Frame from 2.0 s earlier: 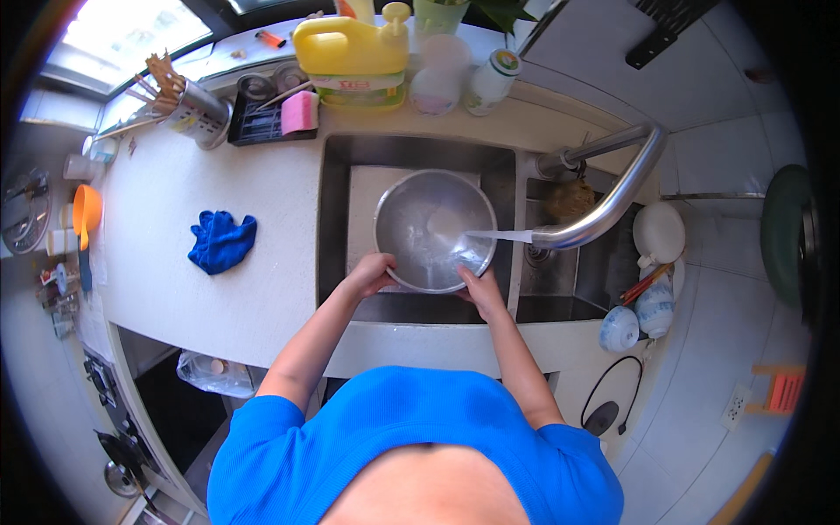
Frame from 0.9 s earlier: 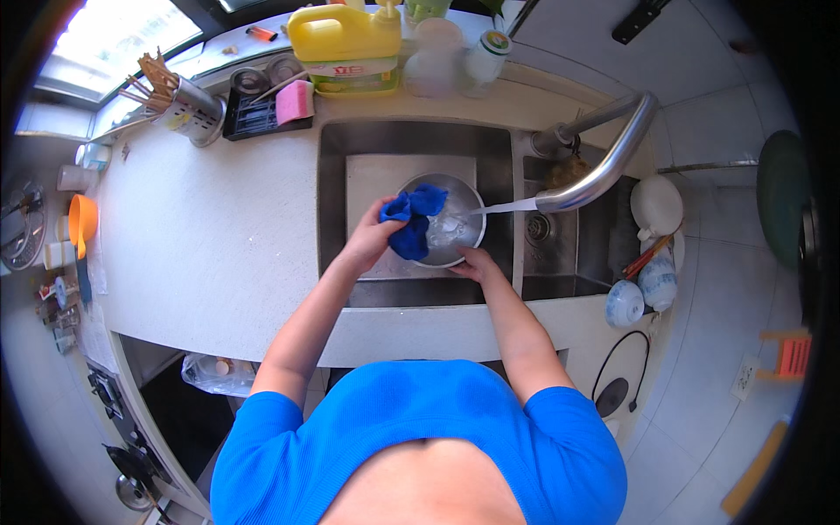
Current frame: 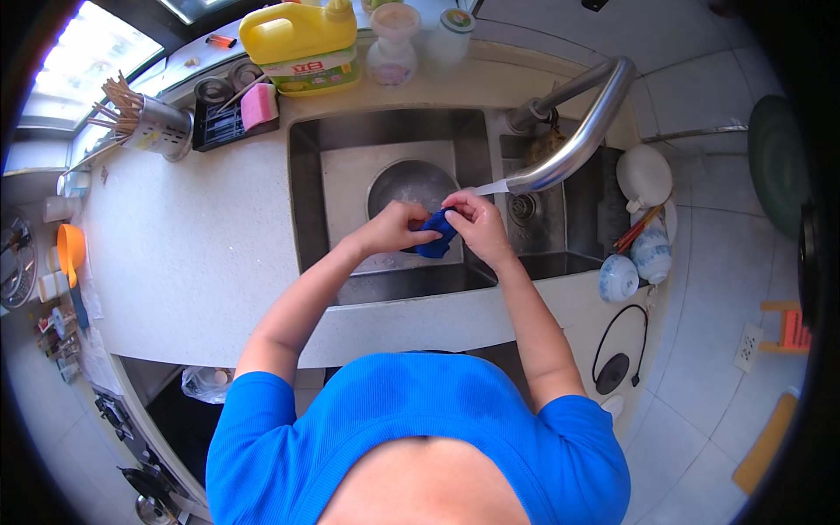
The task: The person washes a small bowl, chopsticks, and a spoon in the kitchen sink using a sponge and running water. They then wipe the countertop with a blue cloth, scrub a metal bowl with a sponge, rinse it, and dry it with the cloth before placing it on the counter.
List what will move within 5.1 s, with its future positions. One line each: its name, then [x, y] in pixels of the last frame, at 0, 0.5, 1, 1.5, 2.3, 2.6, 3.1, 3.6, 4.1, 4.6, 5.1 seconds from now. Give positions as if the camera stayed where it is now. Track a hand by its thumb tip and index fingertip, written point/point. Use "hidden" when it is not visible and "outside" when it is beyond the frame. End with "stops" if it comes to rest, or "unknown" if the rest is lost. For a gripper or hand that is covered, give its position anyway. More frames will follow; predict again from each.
blue cloth: [434, 234] [420, 218] [412, 207] [413, 215] [402, 213] [399, 216] [412, 212] [403, 212] [412, 222] [407, 215] [405, 217]
left hand: [431, 240]/[426, 226] [376, 209]/[373, 199] [407, 201]/[403, 204] [387, 199]/[387, 184] [395, 189]/[409, 203] [403, 197]/[405, 203] [406, 209]/[387, 199] [410, 192]/[411, 206] [403, 200]/[395, 207] [404, 197]/[409, 208] [403, 224]/[391, 208]
right hand: [449, 216]/[445, 205] [466, 217]/[461, 210] [429, 224]/[433, 219] [435, 225]/[436, 207] [399, 225]/[402, 209] [399, 213]/[403, 205] [427, 221]/[434, 201] [387, 229]/[397, 221] [423, 220]/[430, 201] [391, 225]/[398, 225] [424, 226]/[426, 208]

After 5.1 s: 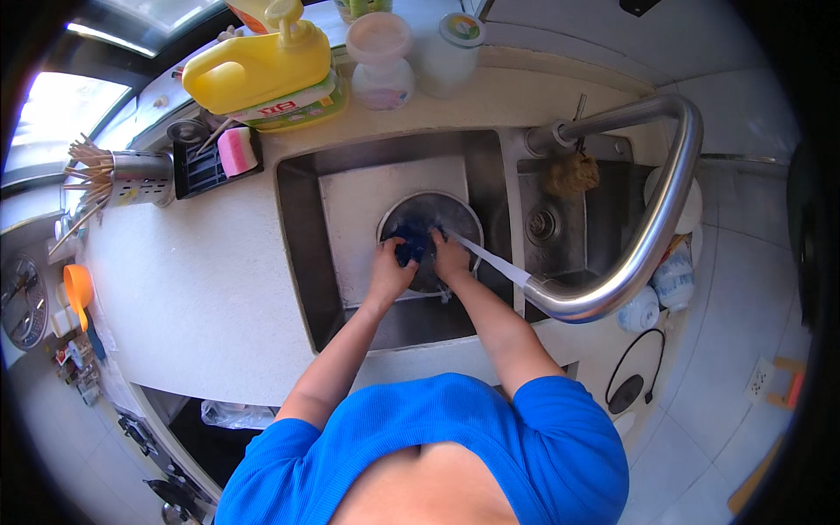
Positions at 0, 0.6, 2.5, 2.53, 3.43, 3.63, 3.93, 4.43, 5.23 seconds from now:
blue cloth: [415, 243] [411, 242] [423, 267] [424, 266] [435, 266] [441, 296] [445, 299] [412, 232] [418, 330]
left hand: [412, 256]/[398, 237] [415, 229]/[419, 236] [415, 283]/[425, 255] [416, 283]/[426, 255] [400, 227]/[414, 225] [383, 254]/[463, 240] [449, 253]/[448, 241] [420, 235]/[411, 230] [392, 246]/[417, 245]
right hand: [436, 248]/[438, 228] [403, 259]/[409, 261] [591, 117]/[582, 112] [592, 115]/[583, 110] [424, 276]/[415, 274] [461, 304]/[423, 300] [448, 302]/[421, 313] [407, 264]/[416, 248] [430, 330]/[415, 346]

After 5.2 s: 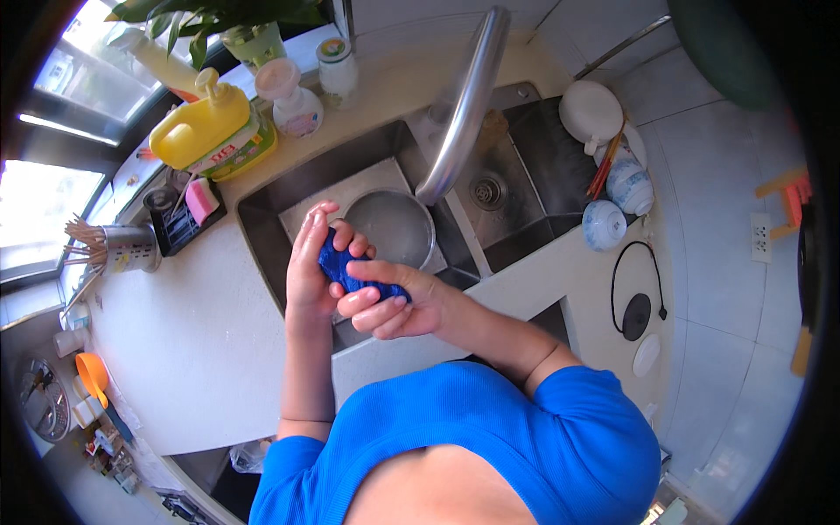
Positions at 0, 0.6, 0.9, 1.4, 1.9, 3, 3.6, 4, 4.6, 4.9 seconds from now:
stainless steel bowl: [388, 234] [388, 234] [387, 236] [381, 230] [359, 232] [332, 274] [353, 261] [399, 274] [616, 157] [624, 153]
blue cloth: [354, 273] [352, 258] [345, 287] [338, 327] [331, 359] [343, 335] [327, 344] [366, 362] [452, 331] [442, 337]
left hand: [316, 215]/[335, 209] [358, 245]/[352, 244] [329, 268]/[328, 268] [320, 310]/[319, 306] [308, 346]/[311, 341] [352, 314]/[347, 309] [295, 312]/[304, 285] [346, 326]/[353, 303] [445, 296]/[441, 288] [431, 302]/[427, 296]
right hand: [357, 263]/[354, 285] [355, 281]/[362, 269] [409, 267]/[419, 264] [419, 241]/[415, 225] [369, 213]/[361, 190] [366, 223]/[371, 217] [431, 230]/[413, 234] [464, 252]/[453, 250] [651, 204]/[650, 204] [649, 193]/[650, 191]

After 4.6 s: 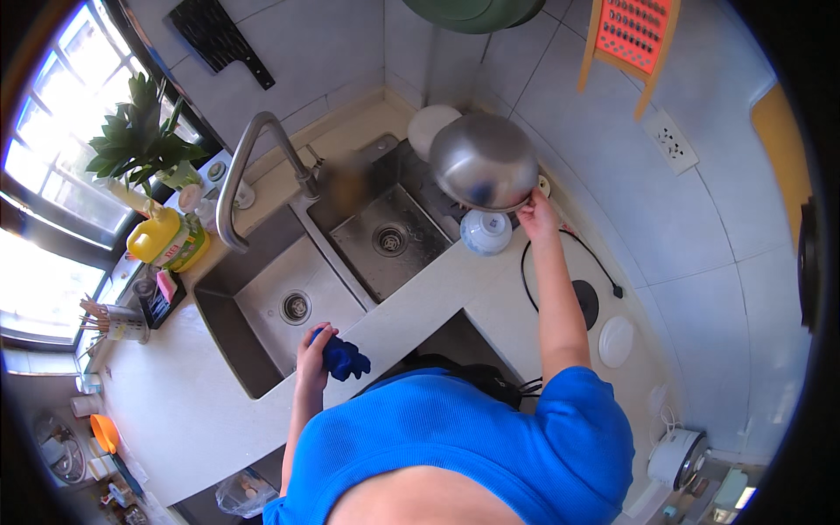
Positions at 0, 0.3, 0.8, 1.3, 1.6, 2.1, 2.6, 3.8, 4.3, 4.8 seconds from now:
stainless steel bowl: [483, 161] [506, 154] [505, 156] [506, 163] [506, 164] [510, 172] stops
blue cloth: [344, 357] [338, 364] [344, 363] [346, 360] [346, 361] [344, 358] [324, 342] [260, 318] [253, 321] [165, 348]
left hand: [325, 327]/[328, 323] [318, 334]/[320, 332] [324, 334]/[326, 333] [327, 332]/[329, 331] [326, 334]/[328, 332] [322, 331]/[325, 330] [292, 323]/[300, 316] [223, 319]/[230, 308] [188, 327]/[198, 313] [119, 365]/[120, 346]
right hand: [533, 187]/[531, 187] [543, 179]/[541, 177] [542, 180]/[541, 179] [543, 186]/[538, 187] [544, 191]/[538, 190] [555, 189]/[556, 187] [420, 220]/[412, 214] [263, 309]/[263, 288] [269, 273]/[265, 274] [175, 317]/[163, 317]

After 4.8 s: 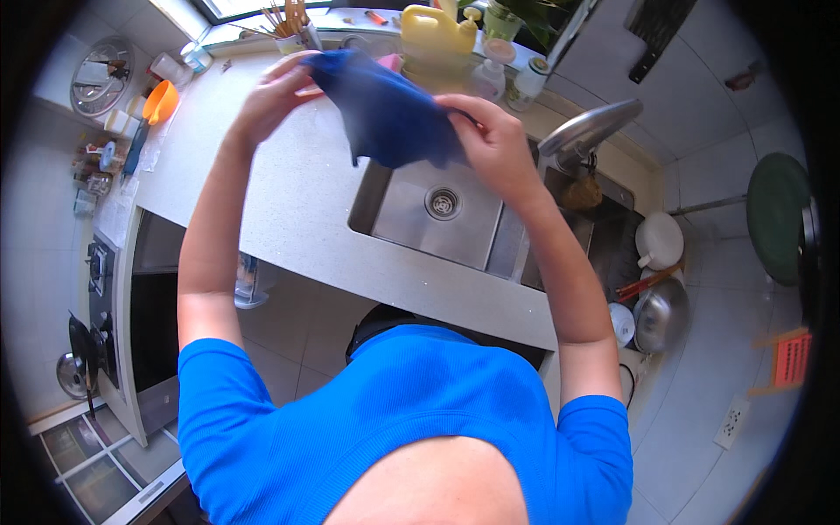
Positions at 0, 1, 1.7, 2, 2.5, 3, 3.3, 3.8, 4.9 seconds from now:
blue cloth: [387, 114] [324, 142] [336, 220] [333, 235] [529, 232] [613, 118] [587, 127] [609, 122] [601, 127]
left hand: [304, 66]/[323, 56] [335, 128]/[323, 108] [333, 196]/[326, 190] [378, 222]/[374, 213] [517, 215]/[515, 206] [586, 60]/[583, 56] [485, 106]/[482, 101] [596, 120]/[609, 115] [400, 233]/[406, 225]
right hand: [455, 116]/[443, 100] [427, 262]/[423, 262] [390, 227]/[389, 220] [384, 228]/[391, 201] [582, 254]/[580, 239] [695, 99]/[696, 83] [605, 101]/[605, 96] [640, 113]/[639, 103] [473, 268]/[462, 263]

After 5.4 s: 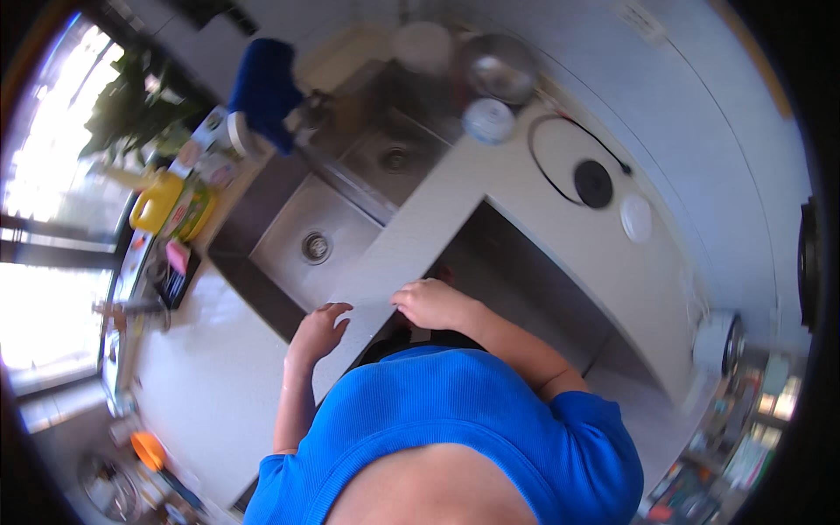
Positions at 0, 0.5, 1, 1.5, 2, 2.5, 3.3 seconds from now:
left hand: [346, 321]/[348, 309] [478, 357]/[486, 348] [549, 420]/[554, 415] [583, 385]/[585, 382] [575, 430]/[577, 421] [570, 466]/[567, 451] [574, 486]/[570, 481]
right hand: [403, 308]/[397, 305] [529, 397]/[528, 389] [596, 472]/[598, 467] [643, 517]/[648, 515] [505, 476]/[495, 476] [503, 488]/[486, 482] outside

